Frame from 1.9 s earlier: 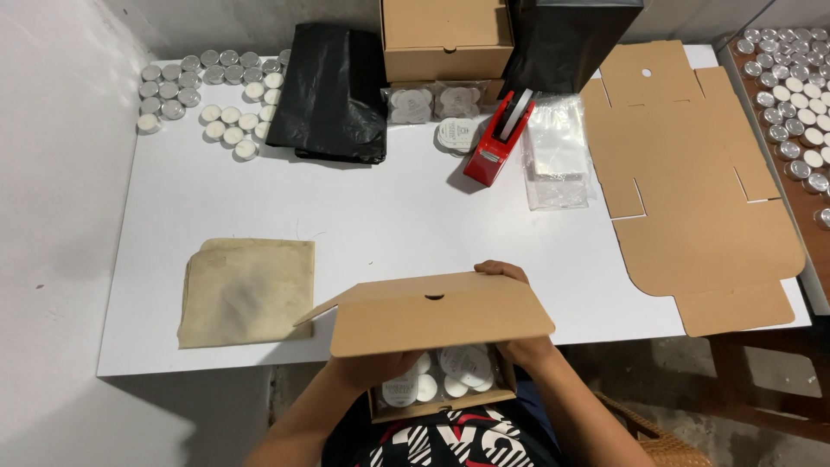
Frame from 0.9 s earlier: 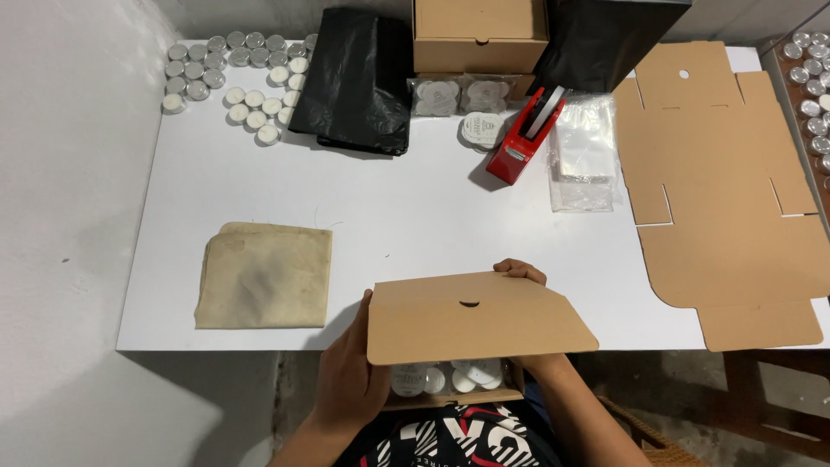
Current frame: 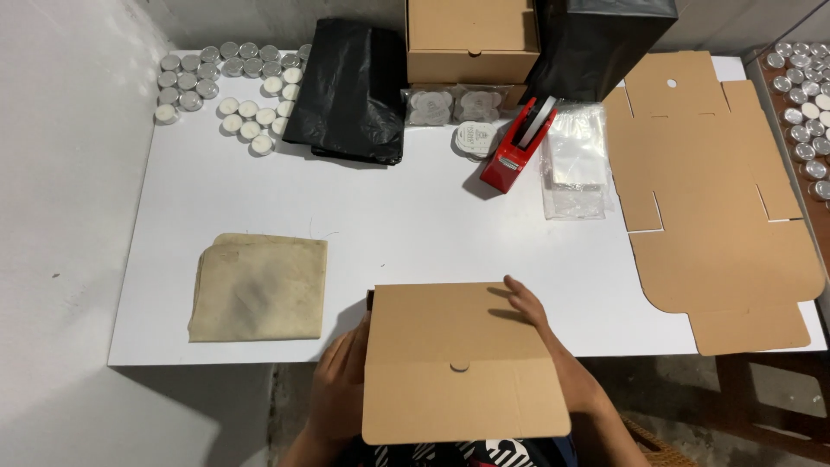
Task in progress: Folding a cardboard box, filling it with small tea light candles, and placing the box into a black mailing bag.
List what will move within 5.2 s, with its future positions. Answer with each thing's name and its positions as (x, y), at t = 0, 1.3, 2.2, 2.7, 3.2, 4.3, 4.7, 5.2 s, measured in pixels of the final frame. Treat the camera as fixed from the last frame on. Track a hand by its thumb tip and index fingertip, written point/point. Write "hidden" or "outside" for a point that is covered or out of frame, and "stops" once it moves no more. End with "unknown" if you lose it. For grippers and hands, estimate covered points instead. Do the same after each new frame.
brown cardboard box: (459, 358) (446, 321) (449, 321) (448, 312) (459, 322) (467, 331) (482, 346) (482, 346)
black mailing bag: (346, 92) (346, 92) (346, 92) (346, 92) (346, 92) (373, 141) (370, 167) (426, 231)
left hand: (398, 365)/(376, 320) (410, 384)/(389, 325) (398, 342)/(366, 297) (407, 323)/(366, 274) (395, 350)/(394, 312) (337, 130)/(331, 134) (401, 277)/(397, 272) (466, 373)/(472, 375)
right hand: (506, 321)/(511, 291) (498, 378)/(490, 324) (500, 343)/(518, 289) (493, 274)/(490, 250) (447, 334)/(457, 279) (443, 330)/(453, 274) (453, 318)/(452, 269) (452, 299)/(447, 274)

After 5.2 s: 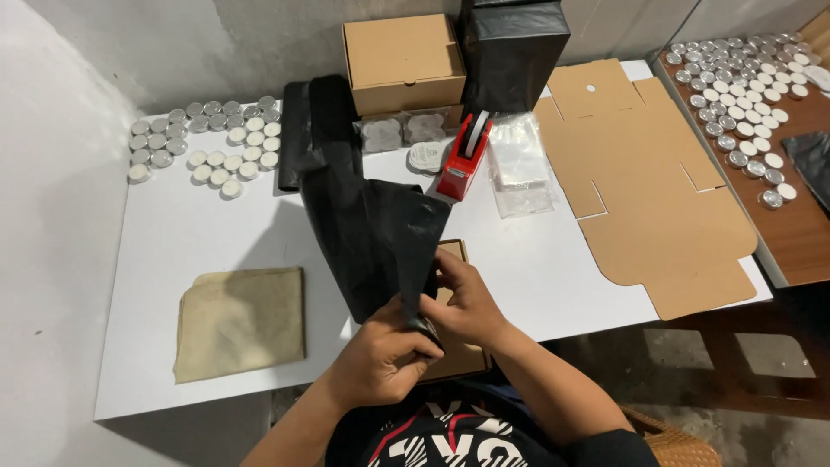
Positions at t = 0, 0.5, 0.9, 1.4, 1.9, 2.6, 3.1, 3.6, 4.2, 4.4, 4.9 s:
brown cardboard box: (447, 318) (447, 318) (447, 318) (447, 318) (426, 302) (457, 311) (444, 325) (424, 347) stops
black mailing bag: (373, 227) (408, 249) (388, 255) (327, 223) (337, 223) (358, 239) (400, 224) (354, 253) (356, 252) (356, 255) (368, 253)
left hand: (433, 355)/(437, 354) (452, 374)/(417, 337) (375, 285)/(381, 281) (282, 256)/(280, 237) (326, 267)/(334, 267) (333, 240)/(323, 253) (364, 245)/(368, 255) (413, 256)/(420, 239) (427, 262)/(429, 265) (429, 269)/(429, 266) (418, 284)/(433, 281)
right hand: (411, 289)/(403, 267) (422, 287)/(417, 287) (442, 270)/(435, 241) (465, 366)/(487, 297) (453, 351)/(468, 295) (498, 344)/(503, 279) (490, 364)/(509, 293) (453, 376)/(457, 308) (451, 381)/(442, 307) (452, 385)/(439, 313) (449, 372)/(445, 306)

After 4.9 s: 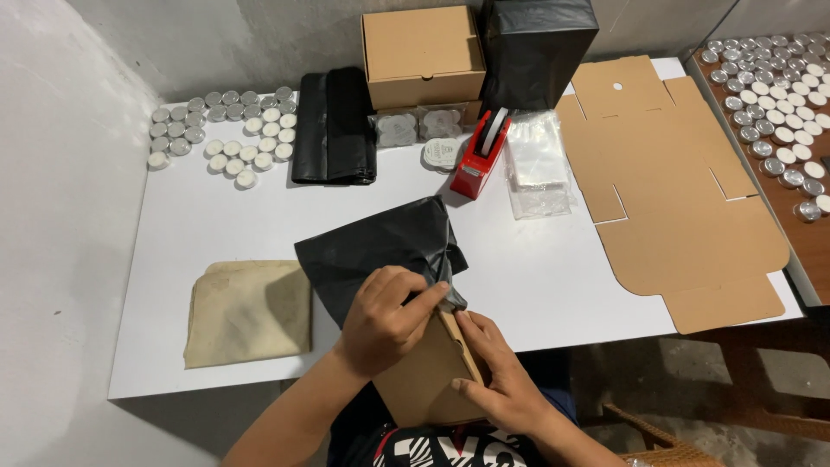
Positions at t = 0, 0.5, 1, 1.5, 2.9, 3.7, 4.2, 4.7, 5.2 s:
brown cardboard box: (429, 363) (434, 368) (436, 370) (446, 367) (440, 373) (432, 402) hidden hidden hidden
black mailing bag: (379, 256) (399, 257) (405, 271) (420, 276) (422, 298) (434, 339) (420, 331) (416, 318) (422, 306)
left hand: (428, 288)/(444, 286) (428, 309)/(443, 300) (378, 344)/(397, 324) (379, 345)/(382, 336) (380, 363)/(384, 367) (377, 395)/(381, 400) (381, 397)/(381, 404) (389, 392)/(363, 399) (364, 369)/(360, 380)
right hand: (456, 378)/(455, 311) (461, 373)/(474, 309) (472, 361)/(477, 303) (491, 352)/(490, 307) (496, 347)/(489, 345) (499, 396)/(489, 402) (484, 402)/(495, 375) (489, 370)/(498, 374) (479, 364)/(493, 370)

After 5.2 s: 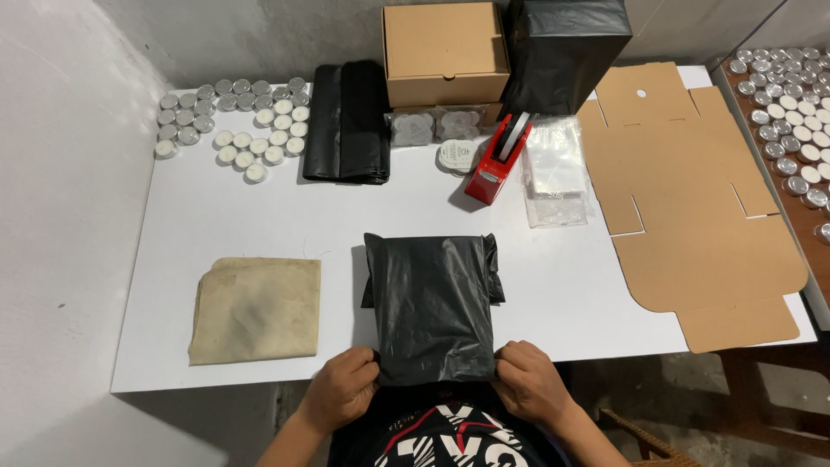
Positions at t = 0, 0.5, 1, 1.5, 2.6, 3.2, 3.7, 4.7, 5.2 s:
brown cardboard box: hidden (449, 302) (444, 214) hidden hidden hidden hidden hidden hidden
black mailing bag: (432, 309) (445, 260) (451, 214) (437, 270) (428, 334) (444, 259) (431, 271) (441, 296) (433, 291)
left hand: (371, 370)/(367, 382) (376, 271)/(364, 303) (355, 133)/(338, 165) (334, 324)/(312, 339) (403, 396)/(417, 390) (368, 231)/(382, 252) (299, 238)/(361, 217) (337, 285)/(352, 309) (368, 318)/(346, 297)
right hand: (488, 372)/(502, 378) (523, 293)/(525, 309) (587, 165)/(593, 194) (570, 342)/(589, 349) (491, 389)/(463, 380) (513, 219)/(493, 239) (496, 263)/(507, 193) (513, 305)/(528, 302) (546, 323)/(510, 305)

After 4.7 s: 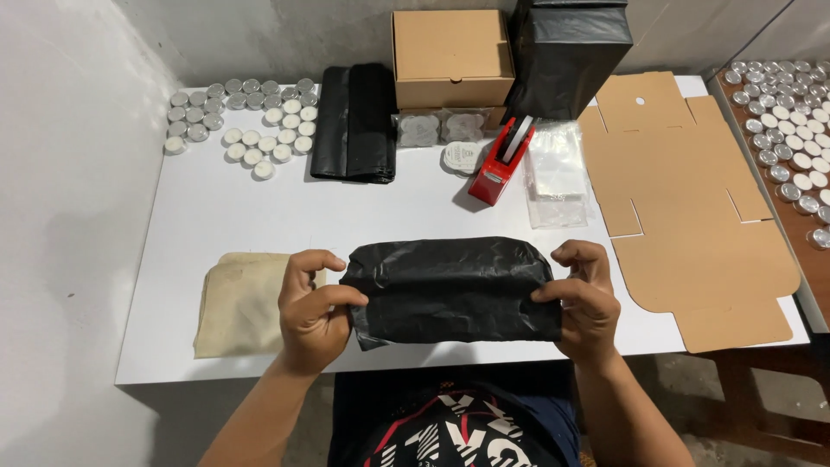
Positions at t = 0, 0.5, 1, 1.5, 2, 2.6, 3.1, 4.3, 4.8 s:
black mailing bag: (450, 291) (442, 286) (440, 287) (445, 284) (443, 289) (436, 271) (430, 274) (440, 267) (439, 267)
left hand: (348, 278)/(363, 302) (378, 311)/(356, 291) (361, 319)/(360, 315) (352, 242)/(357, 271) (373, 301)/(364, 305) (366, 300)/(363, 304) (414, 322)/(407, 321) (436, 286)/(450, 271) (435, 277)/(451, 270)
right hand: (520, 301)/(534, 298) (552, 318)/(516, 302) (523, 302)/(521, 265) (532, 234)/(521, 257) (504, 281)/(505, 275) (502, 288)/(500, 283) (496, 292)/(493, 277) (502, 159)/(495, 173) (498, 178)/(494, 190)

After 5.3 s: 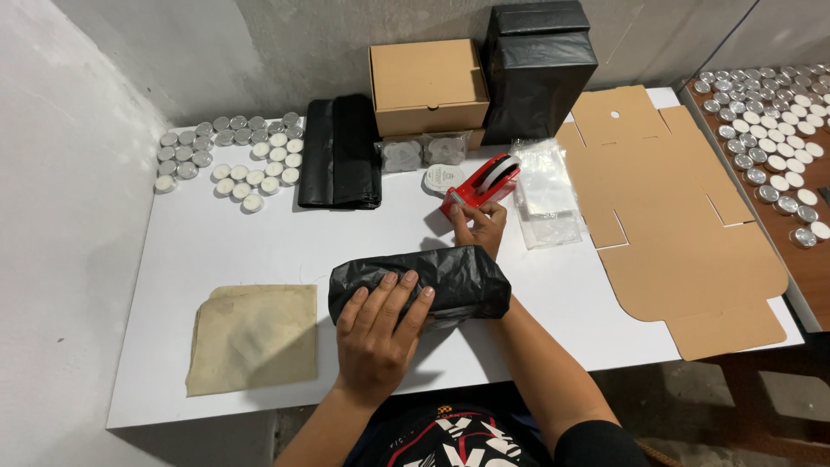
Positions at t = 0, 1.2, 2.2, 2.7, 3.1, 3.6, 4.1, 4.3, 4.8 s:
black mailing bag: (420, 288) (419, 289) (424, 289) (421, 286) (420, 282) (417, 282) (416, 286) (412, 286) (437, 307)
left hand: (418, 301)/(430, 290) (413, 309)/(435, 289) (407, 308)/(434, 290) (409, 312)/(432, 291) (404, 307)/(436, 291) (401, 308)/(433, 291) (398, 319)/(305, 274) (395, 322)/(334, 270) (457, 349)/(465, 337)
right hand: (456, 209)/(457, 209) (513, 230)/(507, 227) (433, 324)/(441, 347) (434, 318)/(439, 339) (435, 325)/(444, 344) (434, 317)/(443, 334) (453, 335)/(449, 333) (451, 335)/(450, 332) (534, 310)/(485, 289)

